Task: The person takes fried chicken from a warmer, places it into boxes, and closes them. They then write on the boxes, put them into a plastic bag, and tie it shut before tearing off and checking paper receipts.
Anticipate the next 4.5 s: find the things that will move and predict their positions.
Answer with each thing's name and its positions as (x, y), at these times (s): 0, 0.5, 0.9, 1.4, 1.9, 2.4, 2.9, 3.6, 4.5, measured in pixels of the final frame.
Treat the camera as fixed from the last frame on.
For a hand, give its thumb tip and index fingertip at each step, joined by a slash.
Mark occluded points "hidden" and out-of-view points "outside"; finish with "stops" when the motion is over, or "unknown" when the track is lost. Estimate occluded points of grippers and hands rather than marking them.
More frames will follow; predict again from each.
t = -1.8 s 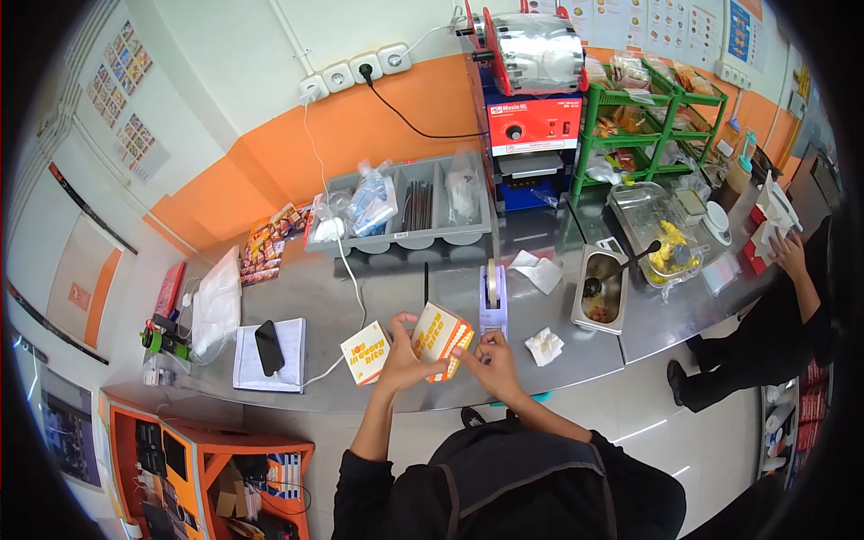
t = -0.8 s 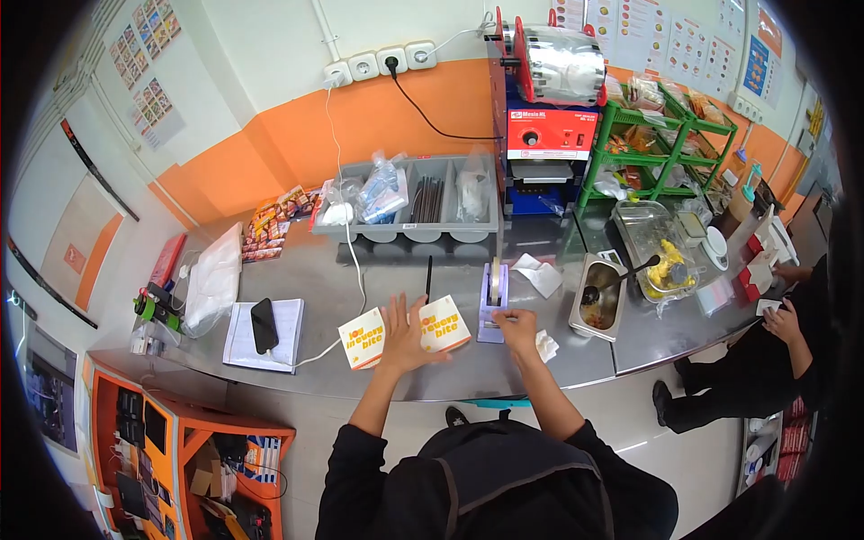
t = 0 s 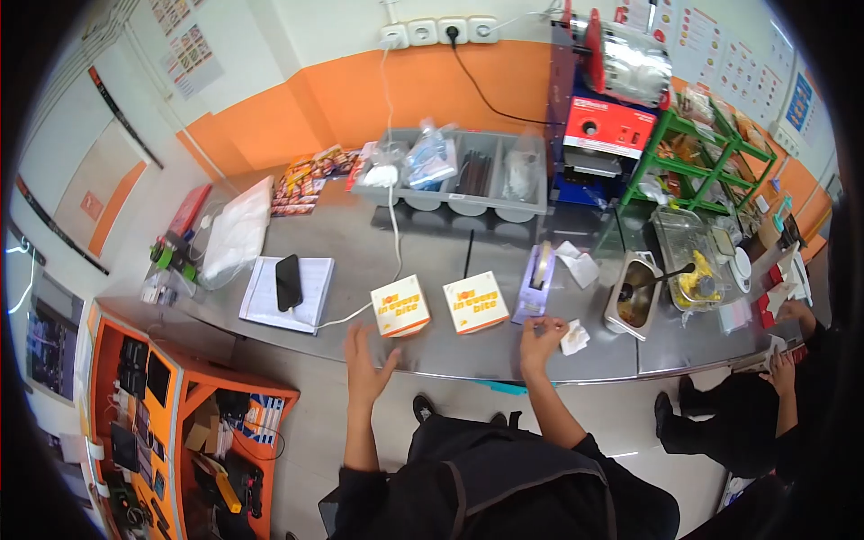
clear plastic carrier bag: hidden hidden hidden hidden hidden hidden (216, 245) (150, 327) (230, 418)
left hand: (398, 350)/(373, 324) (397, 330)/(404, 294) (393, 312)/(400, 279) (370, 313)/(390, 283) (320, 329)/(301, 301) (207, 384)/(204, 382) (244, 265)/(237, 250) (142, 366)/(134, 336) (231, 420)/(239, 416)
right hand: (528, 318)/(531, 321) (442, 342)/(446, 341) (402, 309)/(413, 315) (422, 319)/(428, 316) (293, 246)/(300, 249) (253, 236)/(249, 230) (220, 222)/(223, 218) (149, 261)/(155, 269) (227, 424)/(239, 414)

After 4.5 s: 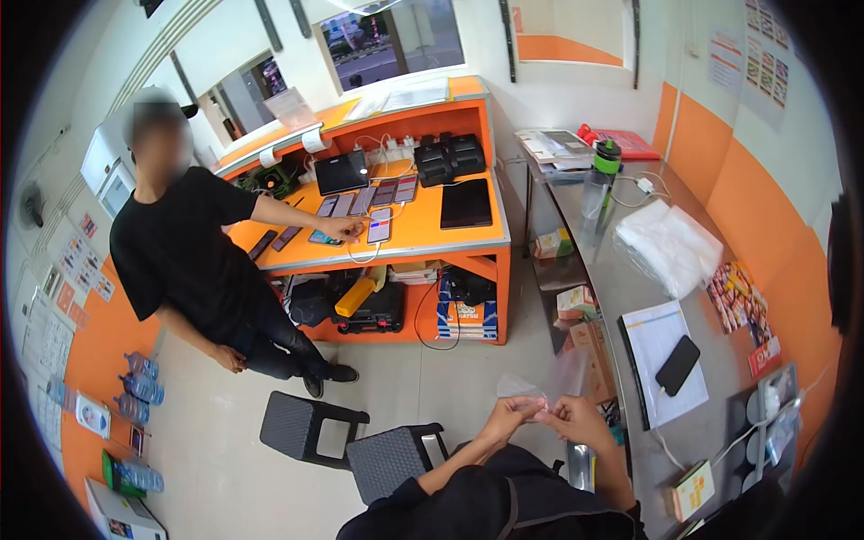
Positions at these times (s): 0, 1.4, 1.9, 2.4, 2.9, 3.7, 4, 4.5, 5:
white and orange printed food box: (693, 491) (693, 491) (693, 491) (693, 491) (693, 491) (696, 488) (730, 503) (713, 463) (684, 490)
clear plastic carrier bag: (543, 398) (609, 458) (601, 466) (585, 456) (602, 481) (656, 500) (697, 491) (690, 491) (721, 488)
left hand: (538, 397)/(543, 400) (576, 404)/(564, 400) (608, 442)/(610, 447) (581, 412)/(583, 395) (567, 435)/(581, 426) (701, 439)/(691, 443) (747, 431)/(741, 433) (659, 504)/(654, 507) (730, 439)/(734, 438)
right hand: (545, 411)/(558, 414) (642, 512)/(634, 527) (609, 500)/(611, 501) (594, 505)/(597, 509) (636, 521)/(640, 530) (685, 506)/(721, 465) (718, 533)/(751, 478) (700, 496)/(721, 456) (680, 506)/(702, 476)

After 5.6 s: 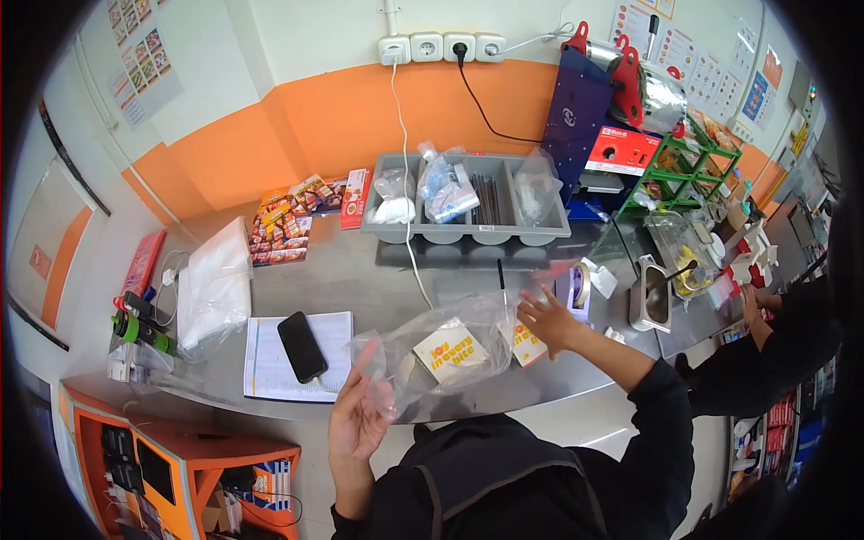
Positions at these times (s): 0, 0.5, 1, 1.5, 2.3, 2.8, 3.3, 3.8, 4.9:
white and orange printed food box: (525, 339) (539, 361) (445, 351) stops
clear plastic carrier bag: (439, 354) (432, 361) (419, 347) (430, 336) stops
left hand: (357, 380)/(365, 343) (362, 410)/(371, 371) (341, 361)/(346, 321) (326, 410)/(321, 388) (709, 501)/(705, 496) (774, 454)/(772, 453) unknown
right hand: (556, 345)/(518, 305) (577, 378)/(513, 321) (468, 364)/(435, 320) (596, 452)/(611, 418) (693, 502)/(691, 502) (695, 507)/(689, 508) unknown

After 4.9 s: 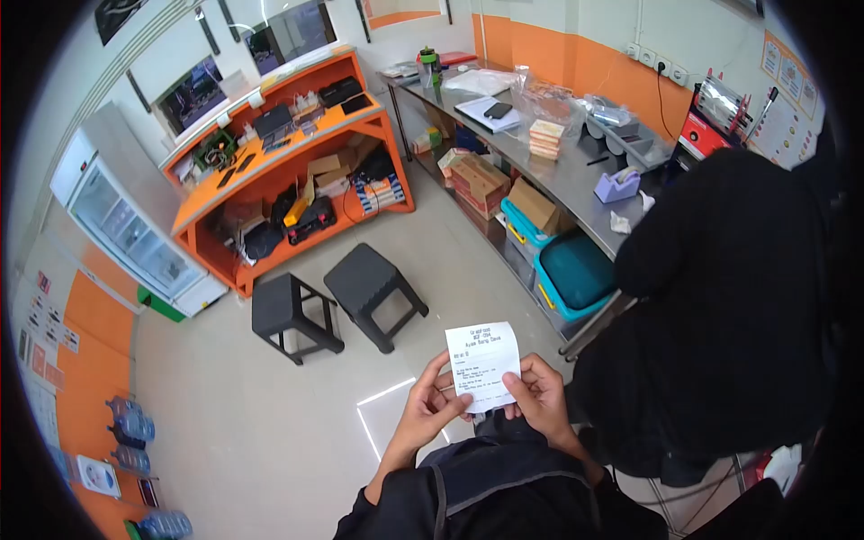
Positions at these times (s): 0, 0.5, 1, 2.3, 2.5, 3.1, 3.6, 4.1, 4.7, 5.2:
white paper receipt: (483, 366) (448, 173) (461, 137) (581, 156) (582, 156) (581, 156) (578, 160) (576, 162) (572, 156) (566, 129)
black pen: (598, 161) (598, 161) (598, 161) (582, 174) (584, 174) (582, 177) (591, 182) (587, 178) stops
left hand: (470, 394)/(452, 342) (431, 215)/(441, 202) (456, 168)/(457, 156) (569, 180)/(582, 163) (569, 179)/(583, 162) (570, 178)/(583, 160) (565, 179)/(582, 163) (563, 179)/(582, 164) (560, 174)/(578, 157) (562, 137)/(572, 134)
right hand: (505, 375)/(512, 379) (475, 222)/(475, 220) (508, 171)/(508, 170) (574, 171)/(576, 170) (578, 171)/(580, 171) (575, 172)/(576, 172) (581, 177)/(582, 177) (579, 172)/(581, 174) (607, 162)/(613, 164) (614, 180)/(612, 182)

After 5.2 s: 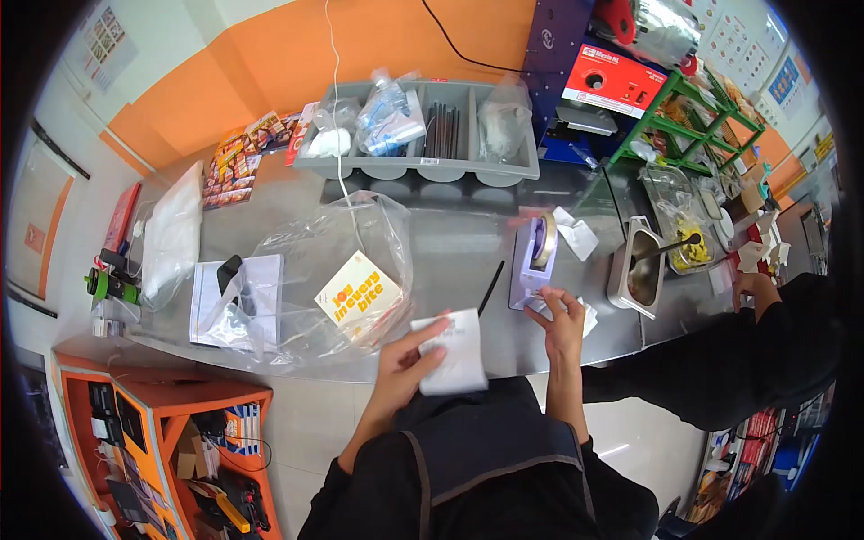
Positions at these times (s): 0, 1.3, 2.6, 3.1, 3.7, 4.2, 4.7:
white and orange printed food box: (359, 296) (359, 296) (359, 296) (359, 286) (368, 284) (391, 283) (388, 295)
clear plastic carrier bag: (328, 283) (348, 307) (266, 303) (289, 258) (314, 238) (312, 285) (312, 306)
white paper receipt: (450, 352) (362, 298) (283, 318) (296, 279) (313, 270) hidden hidden
left hand: (442, 352)/(442, 318) (367, 308)/(344, 292) (232, 293)/(235, 265) (327, 337)/(290, 246) (344, 318)/(320, 256) (383, 290)/(367, 247) (331, 244)/(337, 241)
right hand: (543, 288)/(539, 291) (357, 266)/(366, 256) (261, 272)/(262, 270) (258, 225)/(268, 202) (284, 187)/(291, 172) (256, 359)/(259, 351) (370, 269)/(349, 257)

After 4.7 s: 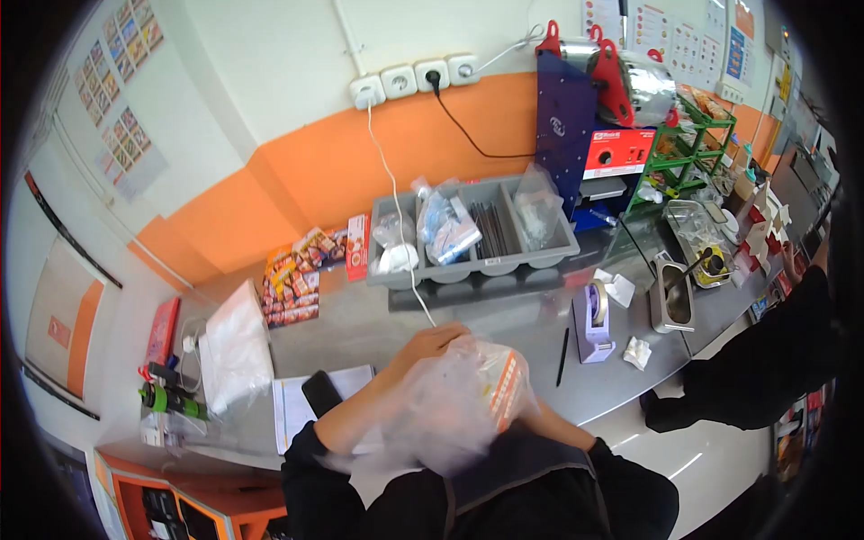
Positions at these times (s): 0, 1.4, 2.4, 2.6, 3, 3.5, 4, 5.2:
clear plastic carrier bag: (452, 402) (485, 362) (488, 364) (490, 363) (491, 361) (490, 364) (488, 368) (491, 353)
left hand: (456, 351)/(457, 347) (489, 376)/(490, 358) (475, 369)/(482, 350) (474, 369)/(479, 354) (476, 369)/(479, 354) (475, 369)/(478, 356) (477, 370)/(481, 353) (480, 356)/(479, 340)
right hand: (488, 363)/(458, 357) (547, 228)/(543, 228) (549, 244)/(550, 239) (555, 249)/(549, 249) (554, 225)/(545, 219) (542, 256)/(543, 251) (551, 238)/(553, 239) (502, 365)/(494, 361)

